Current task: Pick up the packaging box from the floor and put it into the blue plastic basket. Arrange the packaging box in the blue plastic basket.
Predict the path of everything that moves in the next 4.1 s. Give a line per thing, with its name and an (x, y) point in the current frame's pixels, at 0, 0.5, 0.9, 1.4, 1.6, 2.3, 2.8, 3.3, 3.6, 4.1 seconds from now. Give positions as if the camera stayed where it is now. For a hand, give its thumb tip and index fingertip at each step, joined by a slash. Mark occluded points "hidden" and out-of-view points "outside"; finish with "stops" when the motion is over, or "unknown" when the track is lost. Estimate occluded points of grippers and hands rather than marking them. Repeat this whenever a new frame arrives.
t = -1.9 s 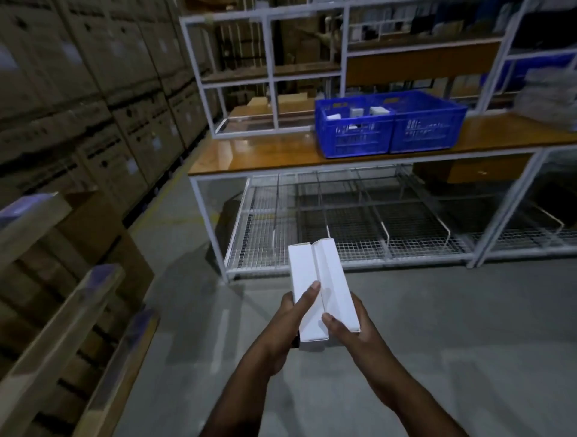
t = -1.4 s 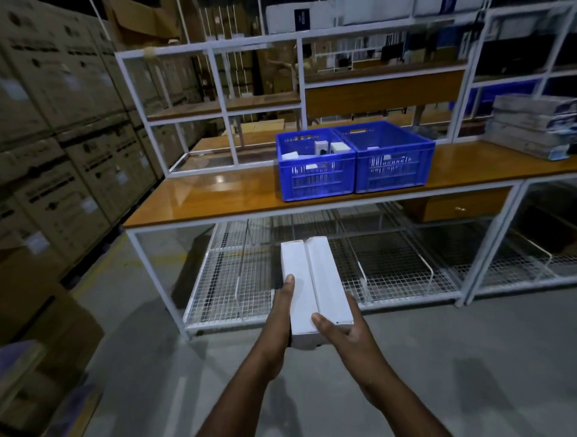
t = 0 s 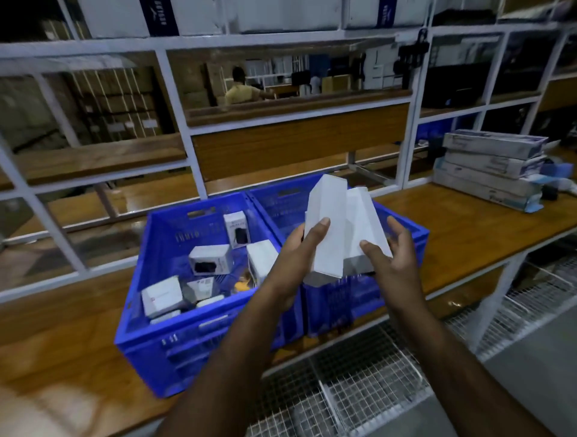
bunch of long plain white boxes: (344, 230) (345, 246) (339, 247) stops
Halley 20K power bank box: (211, 259) (211, 259) (211, 259) (211, 259) (211, 259) (211, 259) (208, 259) (209, 237) (198, 218) (189, 205)
left hand: (330, 220)/(330, 222) (347, 220)/(328, 247) (337, 224)/(326, 230) (247, 202)/(245, 205) (207, 211)/(204, 216) (194, 213)/(192, 219) (191, 224)/(186, 227) (207, 236)/(194, 224) (193, 211)/(200, 218) (182, 209)/(198, 209)
right hand: (364, 236)/(386, 213) (358, 228)/(365, 232) (331, 228)/(338, 229) (248, 205)/(250, 204) (222, 222)/(228, 221) (215, 241)/(230, 239) (205, 255)/(218, 242) (199, 225)/(204, 217) (203, 187)/(198, 201) (199, 183)/(191, 193)

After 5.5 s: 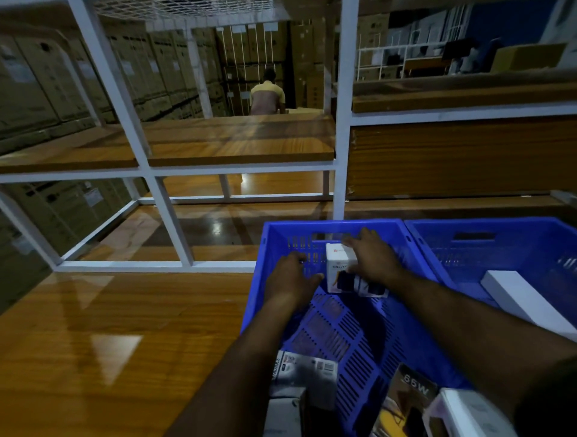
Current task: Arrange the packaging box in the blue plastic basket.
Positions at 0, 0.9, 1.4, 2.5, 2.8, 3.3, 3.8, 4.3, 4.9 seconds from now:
Halley 20K power bank box: (341, 268) (354, 288) (359, 306) stops
Halley 20K power bank box: (469, 415) (469, 415) (469, 415) (361, 298) (357, 286) (348, 258) (330, 284) (322, 276) (326, 265)
left hand: (321, 273)/(302, 256) (334, 280)/(319, 267) (349, 292)/(336, 279) (340, 248)/(362, 276) (359, 267)/(363, 280) (322, 253)/(307, 245) (312, 238)/(327, 255) (318, 244)/(324, 250) (305, 232)/(329, 244)
right hand: (348, 269)/(345, 240) (361, 281)/(378, 291) (407, 433)/(419, 388) (357, 278)/(364, 257) (369, 252)/(359, 257) (371, 254)/(365, 254) (325, 316)/(330, 278) (338, 280)/(331, 278) (340, 271)/(340, 246)

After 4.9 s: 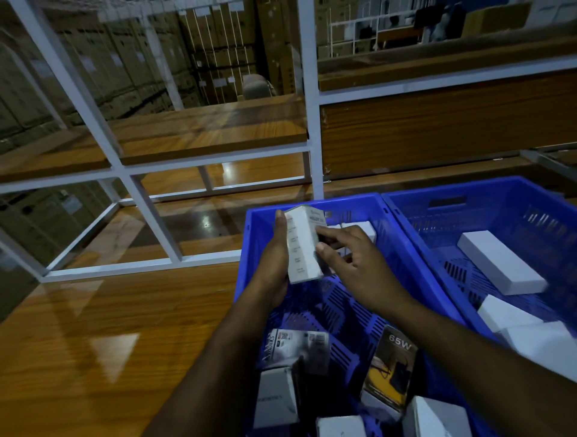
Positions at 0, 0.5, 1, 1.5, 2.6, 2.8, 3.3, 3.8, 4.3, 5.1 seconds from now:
Halley 20K power bank box: (334, 231) (334, 231) (334, 231) (334, 231) (338, 242) (339, 240) (338, 241) (332, 249) stops
Halley 20K power bank box: (307, 243) (298, 242) (297, 240) (304, 249) (292, 249) (306, 241) (305, 242) (302, 247) stops
Halley 20K power bank box: (279, 396) (279, 396) (279, 396) (279, 396) (279, 396) (279, 396) (279, 396) (279, 396) (276, 393) (277, 347)
left hand: (284, 214)/(309, 223) (275, 215)/(305, 223) (283, 227)/(310, 234) (301, 221)/(296, 227) (313, 255)/(271, 251) (321, 260)/(285, 252) (319, 270)/(289, 256) (288, 262)/(282, 260) (294, 259)/(291, 257) (287, 256)/(293, 262)
right hand: (319, 246)/(318, 224) (317, 247)/(314, 228) (299, 271)/(315, 213) (308, 272)/(326, 228) (341, 252)/(352, 243) (341, 252)/(351, 242) (336, 259)/(345, 253) (299, 346)/(297, 340) (257, 395)/(250, 368) (282, 340)/(263, 332)

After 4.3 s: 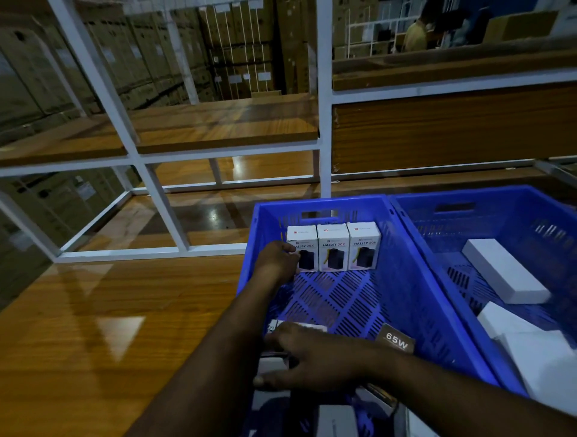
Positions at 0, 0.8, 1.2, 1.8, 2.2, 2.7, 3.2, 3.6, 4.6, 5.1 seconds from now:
Halley 20K power bank box: (272, 380) (277, 337) (284, 321) (330, 253) (334, 259) (333, 248) (333, 247) (334, 252) (354, 262) (360, 268)
left hand: (297, 254)/(294, 252) (291, 250)/(297, 256) (292, 242)/(298, 250) (332, 232)/(338, 240) (326, 222)/(352, 239) (317, 223)/(343, 231) (311, 225)/(335, 232) (334, 239)/(345, 248) (342, 235)/(345, 248) (323, 234)/(323, 244)
right hand: (254, 377)/(249, 353) (281, 328)/(264, 319) (299, 332)/(288, 294) (359, 217)/(343, 226) (342, 226)/(349, 225) (352, 221)/(346, 228) (358, 216)/(347, 209) (346, 222)/(344, 214) (345, 272)/(355, 250) (365, 259)/(365, 237)

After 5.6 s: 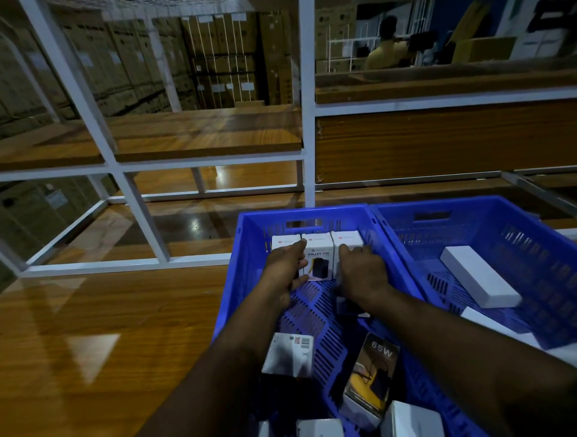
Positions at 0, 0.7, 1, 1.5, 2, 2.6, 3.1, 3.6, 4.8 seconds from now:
Halley 20K power bank box: (350, 288) (341, 268) (342, 270) (357, 272) stops
Halley 20K power bank box: (371, 380) (371, 380) (371, 380) (366, 401) (336, 313) (321, 243) (352, 250) (334, 249) (339, 253)
left hand: (303, 240)/(305, 248) (299, 239)/(302, 249) (302, 242)/(305, 252) (305, 243)/(308, 252) (312, 249)/(312, 262) (303, 243)/(322, 252) (315, 239)/(340, 260) (312, 235)/(333, 249) (314, 233)/(347, 252)
right hand: (337, 291)/(345, 253) (348, 261)/(349, 245) (350, 270)/(348, 246) (354, 404)/(353, 354) (337, 332)/(338, 264) (358, 230)/(359, 220) (360, 229)/(355, 230) (373, 223)/(348, 227) (367, 230)/(360, 224)

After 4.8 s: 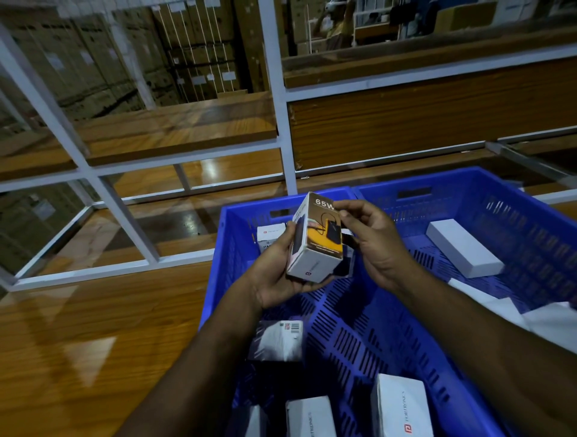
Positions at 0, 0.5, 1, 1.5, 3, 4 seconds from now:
Halley 20K power bank box: (316, 238) (297, 254) (309, 264) (308, 260) (311, 261) hidden
Halley 20K power bank box: (277, 341) (277, 341) (277, 341) (277, 341) (280, 342) (305, 249)
left hand: (293, 220)/(326, 236) (298, 254)/(298, 247) (304, 276)/(301, 259) (310, 280)/(293, 272) (292, 356)/(285, 320) (281, 236)/(304, 238)
right hand: (343, 212)/(336, 208) (353, 218)/(351, 213) (353, 219)/(351, 215) (350, 217)/(349, 213) (332, 234)/(331, 238) (316, 245)/(318, 225)

